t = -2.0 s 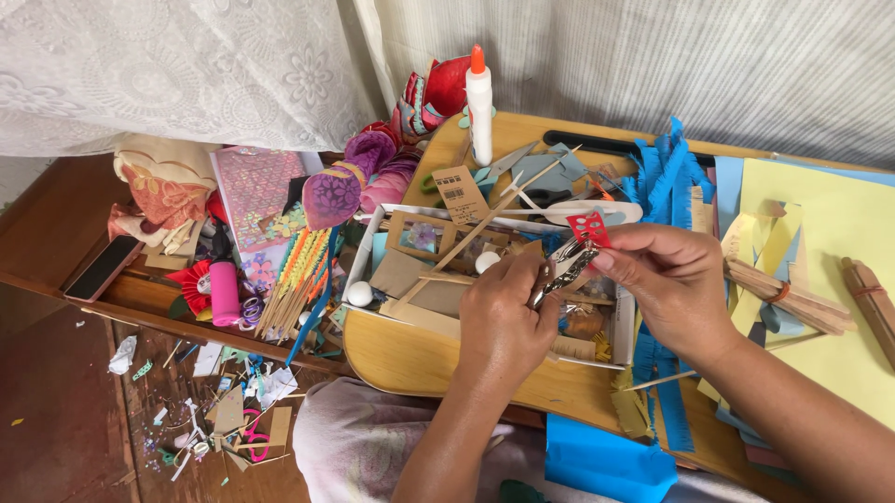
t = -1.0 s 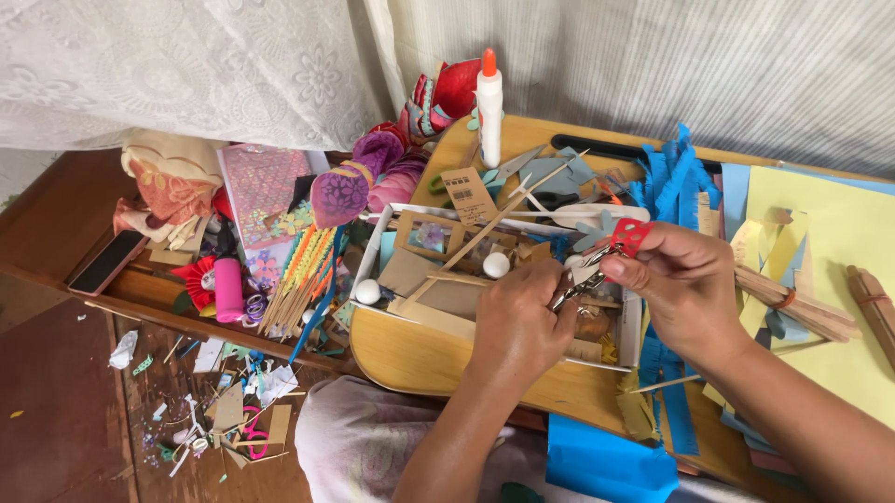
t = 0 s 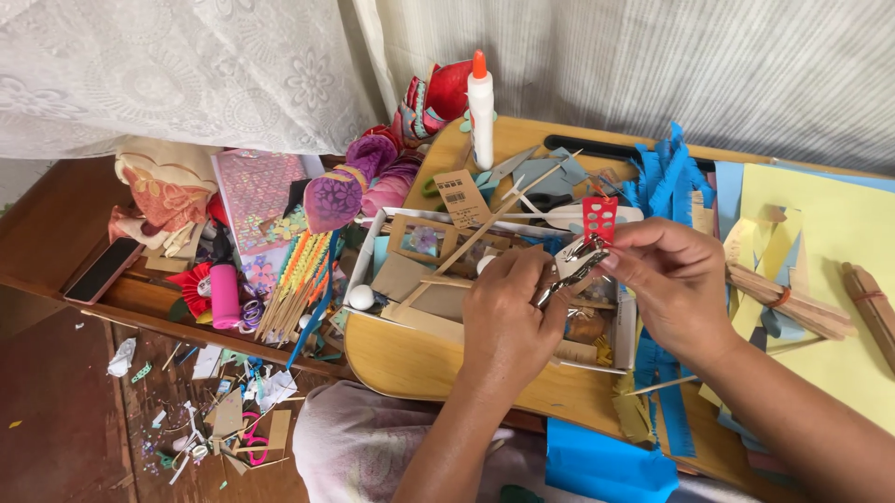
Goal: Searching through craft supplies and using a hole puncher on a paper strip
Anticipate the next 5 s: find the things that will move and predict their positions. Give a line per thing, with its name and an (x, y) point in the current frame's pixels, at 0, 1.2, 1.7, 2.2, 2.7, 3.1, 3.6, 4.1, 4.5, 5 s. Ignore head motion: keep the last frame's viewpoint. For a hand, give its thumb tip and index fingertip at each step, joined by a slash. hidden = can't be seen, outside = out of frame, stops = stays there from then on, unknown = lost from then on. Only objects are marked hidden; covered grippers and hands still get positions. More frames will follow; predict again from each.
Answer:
red punched paper strip: (600, 222) (588, 240) (595, 231) (589, 240) (567, 235) (580, 233) (588, 221) (589, 223) (585, 220) (604, 232)
left hand: (563, 281)/(551, 265) (550, 293)/(544, 287) (563, 293)/(558, 281) (567, 297)/(558, 286) (550, 287)/(541, 272) (544, 288)/(536, 275) (555, 289)/(542, 262) (553, 286)/(542, 265) (553, 289)/(541, 266) (560, 296)/(551, 285)
right hand: (601, 254)/(610, 245) (598, 271)/(605, 255) (596, 255)/(594, 246) (600, 253)/(600, 250) (596, 260)/(590, 246) (600, 250)/(591, 243) (603, 246)/(602, 240) (602, 251)/(607, 239) (603, 250)/(602, 240) (588, 254)/(589, 254)

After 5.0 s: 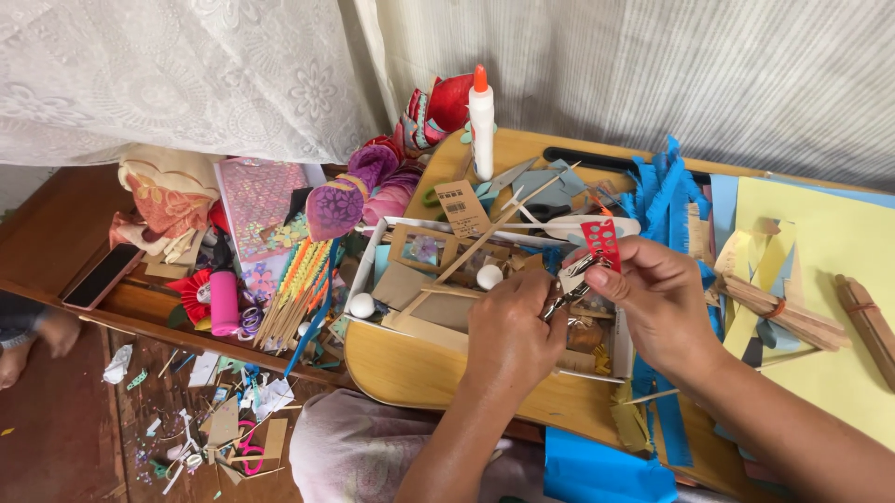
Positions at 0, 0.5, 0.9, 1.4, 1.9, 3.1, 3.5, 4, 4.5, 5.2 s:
metal hole puncher: (571, 284) (571, 283) (570, 263) (578, 267) (572, 271) (574, 276) (574, 275) (575, 282) (577, 283) (567, 269)
red punched paper strip: (603, 243) (611, 240) (598, 226) (612, 227) (599, 238) (592, 242) (588, 238) (601, 242) (601, 239) (588, 232)
left hand: (559, 305)/(551, 295) (561, 306)/(549, 301) (566, 294)/(550, 296) (552, 313)/(550, 285) (549, 286)/(551, 267) (553, 288)/(549, 279) (548, 287)/(544, 280) (563, 299)/(553, 295) (562, 298)/(554, 294) (547, 287)/(543, 277)
right hand: (587, 264)/(588, 264) (586, 263)/(593, 268) (593, 260)/(587, 238) (610, 254)/(610, 244) (609, 266)/(605, 253) (605, 274)/(606, 267) (610, 273)/(603, 243) (602, 267)/(593, 260) (601, 265)/(594, 258) (595, 266)/(595, 258)

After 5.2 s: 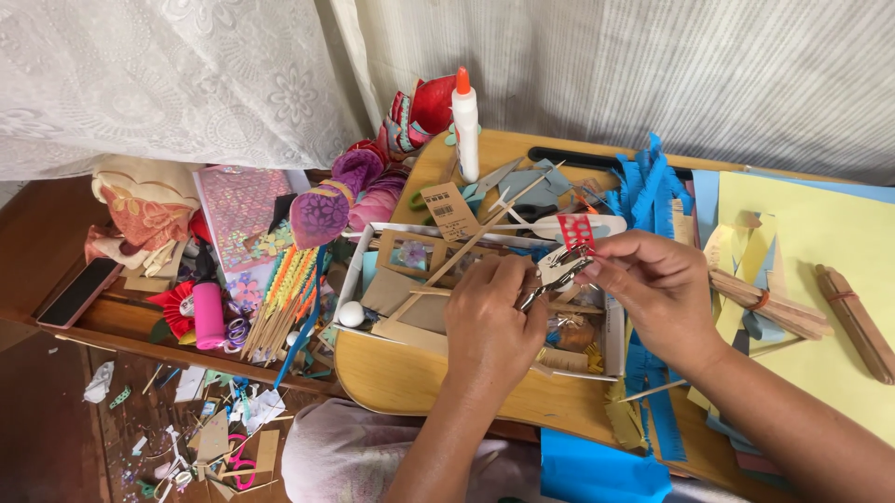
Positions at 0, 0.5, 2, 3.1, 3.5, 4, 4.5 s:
red punched paper strip: (576, 233) (586, 234) (597, 243) (580, 238) (585, 234) (587, 235) (571, 241)
left hand: (537, 290)/(533, 280) (540, 296)/(532, 281) (554, 309)/(540, 299) (540, 293)/(532, 279) (535, 294)/(528, 280) (543, 289)/(526, 278) (544, 294)/(535, 278)

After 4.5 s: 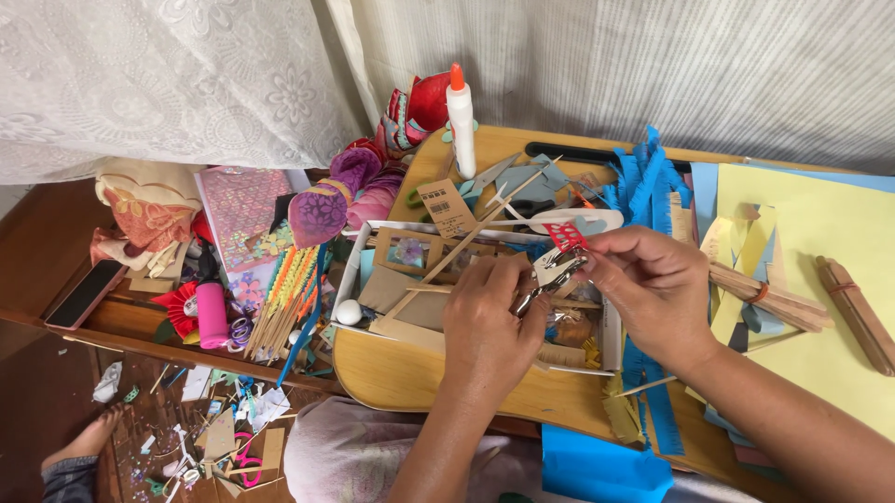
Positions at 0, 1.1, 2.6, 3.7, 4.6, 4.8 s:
metal hole puncher: (554, 272) (548, 274) (550, 276) (555, 278) (525, 255) (526, 235)
red punched paper strip: (566, 238) (561, 242) (565, 236) (560, 247) (603, 214) (603, 214)
left hand: (540, 291)/(530, 276) (527, 286)/(522, 275) (532, 291)/(528, 284) (543, 293)/(531, 292) (512, 277)/(493, 272) (534, 255)/(523, 253)
right hand: (581, 260)/(582, 251) (578, 259)/(575, 253) (556, 275)/(546, 248) (576, 266)/(572, 248) (614, 219)/(612, 210) (613, 222)/(612, 209)

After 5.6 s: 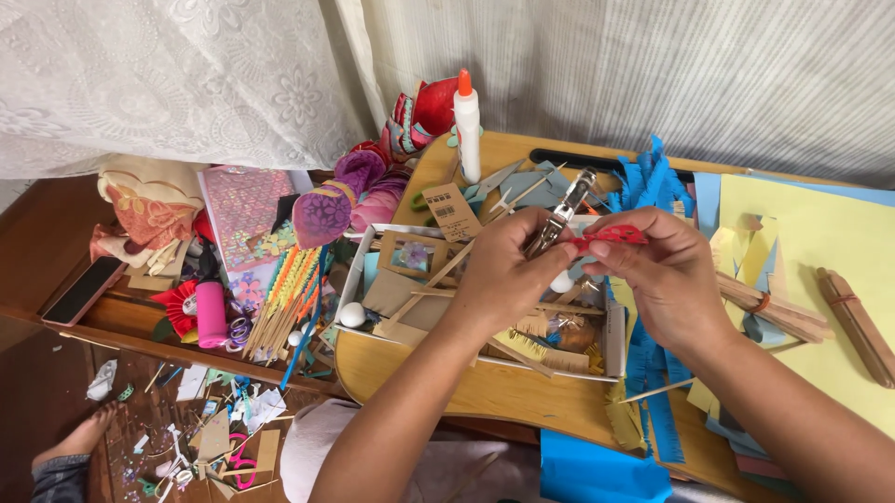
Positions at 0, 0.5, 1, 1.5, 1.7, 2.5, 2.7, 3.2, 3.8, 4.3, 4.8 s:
metal hole puncher: (561, 214) (567, 227) (568, 228) (576, 235) (573, 233) (551, 213) (537, 207) (530, 207) (520, 217) (548, 222) (523, 220)
red punched paper strip: (608, 238) (581, 269) (569, 275) (600, 274) (600, 272) (593, 258) (593, 240) (597, 251) (593, 231) (582, 230) (628, 211)
left hand: (571, 248)/(570, 242) (572, 250)/(573, 241) (571, 250)/(570, 248) (586, 256)/(579, 241) (585, 252)/(576, 248) (582, 248)/(579, 246) (580, 243)/(574, 239) (563, 241)/(562, 230) (522, 245)/(543, 227) (543, 254)/(560, 239) (526, 248)/(537, 236)
right hand: (595, 245)/(602, 236) (594, 256)/(590, 241) (593, 254)/(587, 245) (595, 257)/(592, 251) (594, 253)/(591, 252) (592, 256)/(591, 247) (588, 260)/(580, 242) (584, 257)/(578, 247) (603, 235)/(599, 240) (600, 238)/(585, 232) (624, 219)/(634, 206)

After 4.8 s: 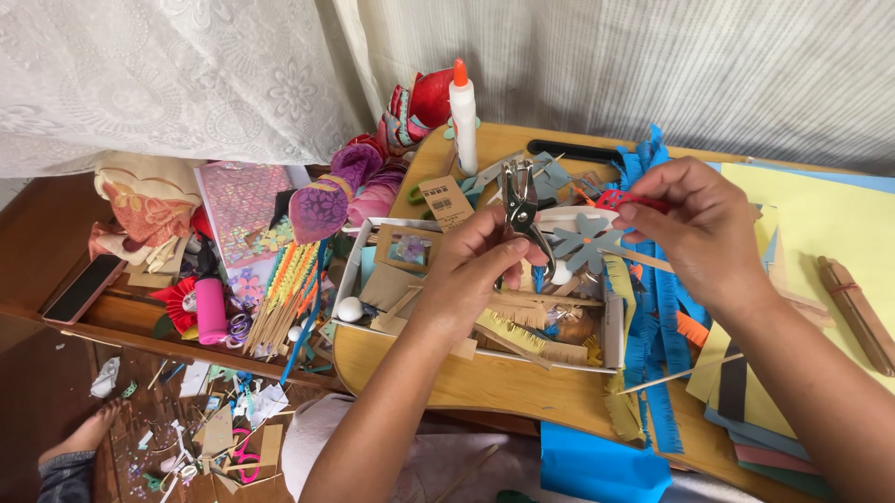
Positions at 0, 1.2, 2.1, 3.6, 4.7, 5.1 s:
metal hole puncher: (520, 212) (530, 235) (563, 264) (567, 267) (572, 269) (574, 267)
red punched paper strip: (626, 201) (568, 236) hidden hidden hidden hidden
left hand: (523, 240)/(535, 227) (535, 258)/(539, 221) (541, 257)/(582, 250) (564, 251)/(547, 242) (584, 324)/(566, 321) (569, 313)/(554, 310)
right hand: (623, 210)/(632, 196) (594, 247)/(579, 238) (572, 275)/(560, 267) (575, 300)/(597, 295) (581, 304)/(589, 296) (579, 305)/(586, 294)

